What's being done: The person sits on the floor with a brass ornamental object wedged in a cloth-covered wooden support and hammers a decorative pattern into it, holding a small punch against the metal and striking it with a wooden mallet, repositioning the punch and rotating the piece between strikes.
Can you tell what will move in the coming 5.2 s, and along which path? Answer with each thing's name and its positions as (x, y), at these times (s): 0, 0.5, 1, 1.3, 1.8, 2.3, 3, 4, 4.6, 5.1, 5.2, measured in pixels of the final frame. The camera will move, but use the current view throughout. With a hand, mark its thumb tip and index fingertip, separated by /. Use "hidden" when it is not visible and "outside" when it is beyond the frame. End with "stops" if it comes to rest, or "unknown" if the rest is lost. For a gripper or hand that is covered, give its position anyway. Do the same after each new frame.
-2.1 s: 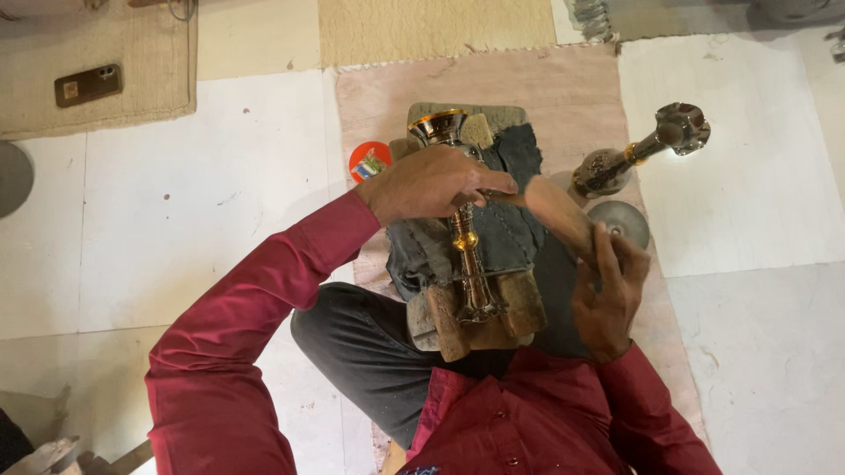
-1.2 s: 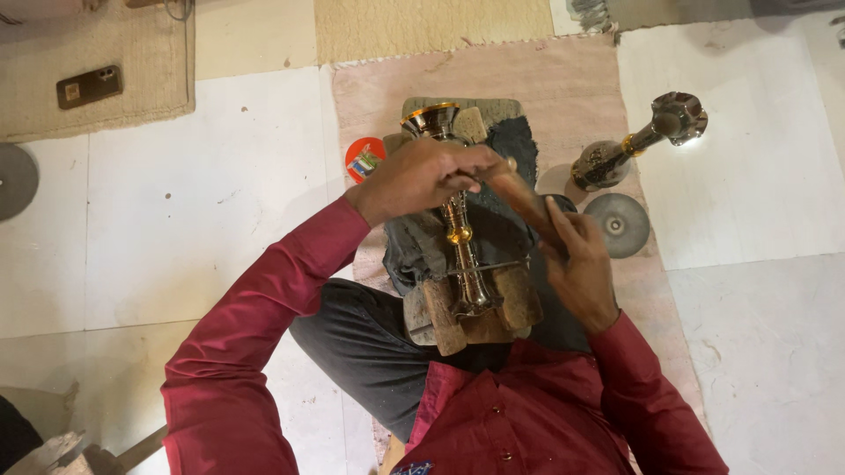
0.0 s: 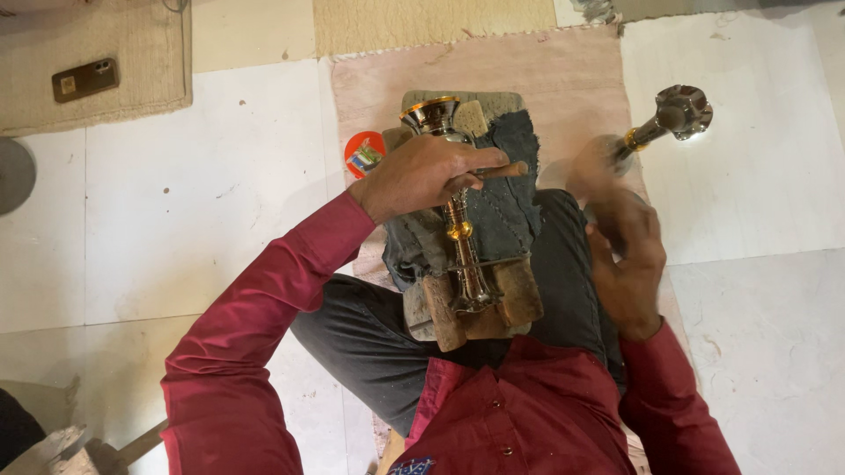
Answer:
flat wooden mallet: (601, 195) (579, 186) (631, 192) (611, 196) (556, 185) (525, 177) (629, 154) (584, 177) (568, 177) stops
small metal punch: (499, 172) (502, 171) (504, 174) (504, 174) (490, 152) (482, 162) (497, 159) (501, 157) (500, 160) (502, 163) (499, 149)
left hand: (480, 182)/(509, 157) (478, 178)/(512, 158) (465, 181)/(513, 161) (473, 181)/(514, 159) (479, 170)/(499, 137) (464, 172)/(506, 148) (466, 171)/(504, 141) (456, 171)/(507, 140) (460, 169)/(511, 141) (452, 175)/(505, 150) (484, 156)/(512, 132)
right hand: (593, 229)/(607, 193) (596, 232)/(616, 191) (595, 235)/(639, 192) (588, 241)/(621, 200) (561, 242)/(585, 191) (559, 228)/(558, 179) (601, 209)/(637, 162) (597, 219)/(618, 179) (590, 230)/(600, 187) (583, 235)/(597, 191) (579, 238)/(596, 188)

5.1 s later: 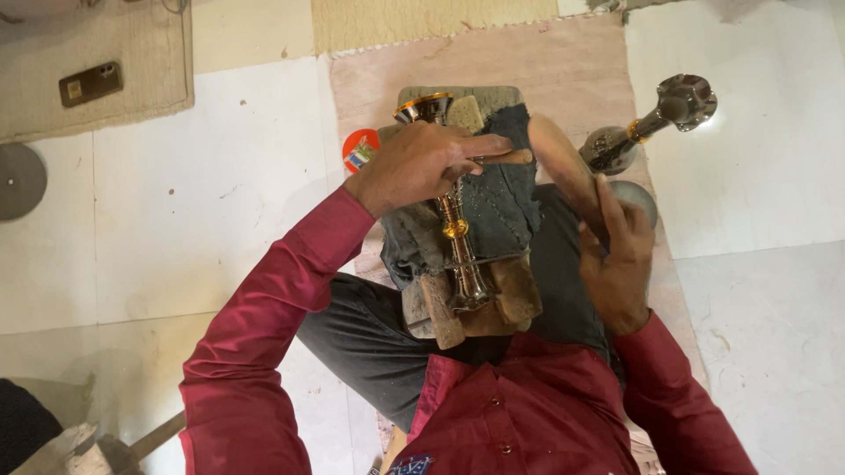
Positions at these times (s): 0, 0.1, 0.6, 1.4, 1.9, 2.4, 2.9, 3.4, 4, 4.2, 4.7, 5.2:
flat wooden mallet: (566, 172) (565, 174) (529, 162) (650, 104) (606, 133) (572, 127) (600, 128) (635, 128) (567, 141) (558, 148) (521, 146) (623, 81)
small metal punch: (502, 158) (498, 145) (481, 144) (485, 142) (489, 137) (487, 135) (493, 134) (493, 135) (490, 138) (447, 117) (477, 127) (483, 123)
left hand: (452, 172)/(504, 145) (483, 152)/(510, 128) (471, 163)/(490, 126) (474, 162)/(491, 123) (474, 161)/(491, 117) (477, 159)/(498, 114) (478, 156)/(499, 112) (475, 154)/(502, 111) (474, 156)/(500, 117) (457, 138)/(465, 93) (467, 151)/(481, 103) (470, 146)/(487, 98)
right hand: (587, 230)/(599, 185) (582, 233)/(599, 183) (552, 217)/(561, 162) (612, 180)/(656, 115) (610, 182)/(621, 142) (617, 185)/(618, 133) (605, 181)/(634, 126) (609, 186)/(648, 133) (597, 196)/(598, 150) (583, 205)/(594, 148) (577, 193)/(559, 145) (607, 152)/(626, 93)

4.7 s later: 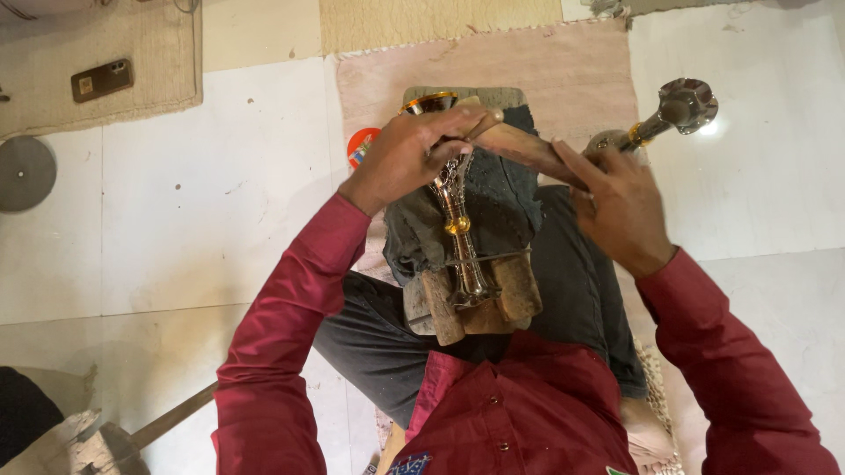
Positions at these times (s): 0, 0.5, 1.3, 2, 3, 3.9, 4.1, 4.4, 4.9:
flat wooden mallet: (524, 148) (625, 85) (616, 98) (660, 89) (564, 119) (530, 131) (596, 55) (626, 43) (557, 73)
small metal punch: (481, 127) (486, 123) (491, 119) (492, 122) (493, 125) (467, 102) (469, 103) stops
left hand: (470, 151)/(484, 104) (473, 146)/(491, 98) (476, 144)/(497, 96) (481, 142)/(498, 93) (474, 145)/(500, 104) (462, 136)/(467, 94) (469, 134)/(469, 90) (469, 133)/(473, 87) (469, 133)/(477, 85)
right hand: (579, 195)/(561, 147) (608, 154)/(628, 96) (617, 156)/(639, 103) (612, 161)/(663, 94) (611, 174)/(611, 122) (587, 172)/(570, 125) (613, 121)/(624, 47) (619, 103)/(640, 21) (629, 109)/(610, 62)

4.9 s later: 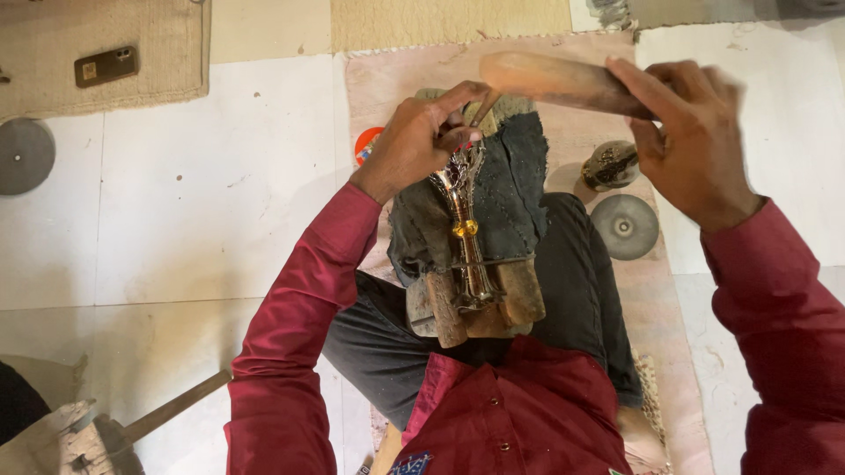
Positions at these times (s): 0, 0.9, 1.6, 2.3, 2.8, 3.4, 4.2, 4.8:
flat wooden mallet: (568, 82) (573, 79) (583, 80) (535, 140) (526, 92) (473, 16) (496, 50) (481, 54)
small metal punch: (483, 108) (493, 106) (493, 107) (426, 94) (432, 119) (431, 119) (432, 117) (437, 112)
left hand: (476, 137)/(487, 89) (468, 129)/(494, 89) (471, 135)/(494, 92) (446, 117)/(430, 74) (448, 136)/(421, 105) (450, 138)/(424, 105) (451, 132)/(424, 97) (452, 132)/(427, 93)
right hand: (636, 120)/(620, 73) (631, 120)/(626, 66) (625, 130)/(633, 70) (595, 179)/(576, 131) (599, 112)/(556, 72) (586, 41)/outside (598, 28)/(539, 1) (588, 44)/(535, 5)

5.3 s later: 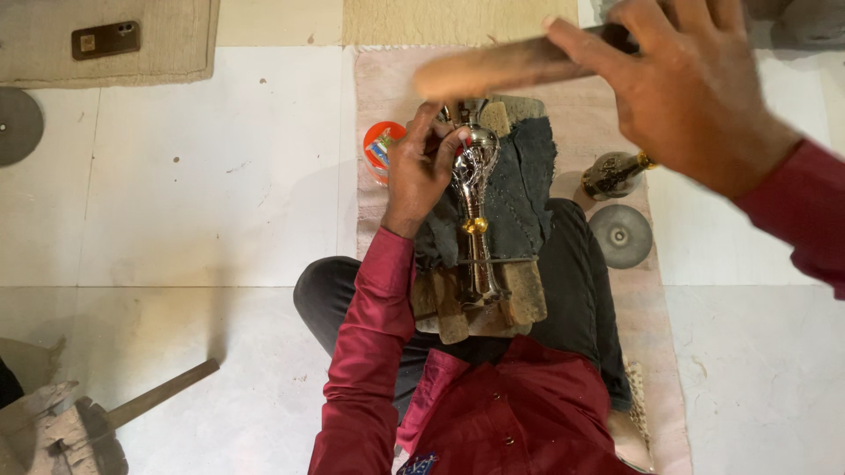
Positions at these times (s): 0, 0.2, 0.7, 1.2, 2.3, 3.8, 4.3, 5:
flat wooden mallet: (518, 63) (530, 82) (533, 75) (441, 65) (470, 62) (575, 169) (603, 146) (647, 140)
small metal punch: (450, 113) (424, 119) (420, 137) (422, 134) (425, 127) (522, 131) (526, 129) (529, 130)
left hand: (464, 132)/(445, 93) (445, 124)/(409, 85) (448, 137)/(411, 114) (447, 136)/(410, 110) (446, 131)/(408, 101) (503, 151)/(527, 114) stops
right hand: (613, 58)/(567, 33) (613, 92)/(570, 58) (582, 61)/(542, 39) (559, 24)/(471, 9) (551, 48)/(498, 14) (600, 205)/(604, 158) (616, 198)/(641, 148) (611, 197)/(651, 149)

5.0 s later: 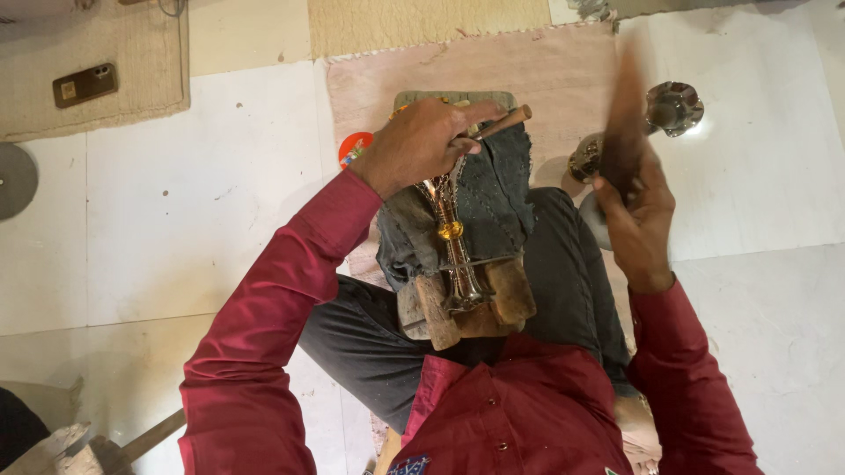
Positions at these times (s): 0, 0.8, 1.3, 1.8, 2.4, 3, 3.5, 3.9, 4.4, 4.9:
flat wooden mallet: (625, 119) (581, 139) (634, 122) (641, 130) (551, 161) (590, 138) (598, 139) (584, 144) (624, 132) (608, 140)
right hand: (596, 181)/(629, 128) (591, 187)/(611, 140) (593, 188)/(626, 136) (588, 196)/(610, 143) (560, 209)/(568, 154) (602, 187)/(618, 132) (595, 188)/(623, 133) (592, 187)/(618, 139) (591, 188)/(628, 134) (593, 195)/(618, 141)

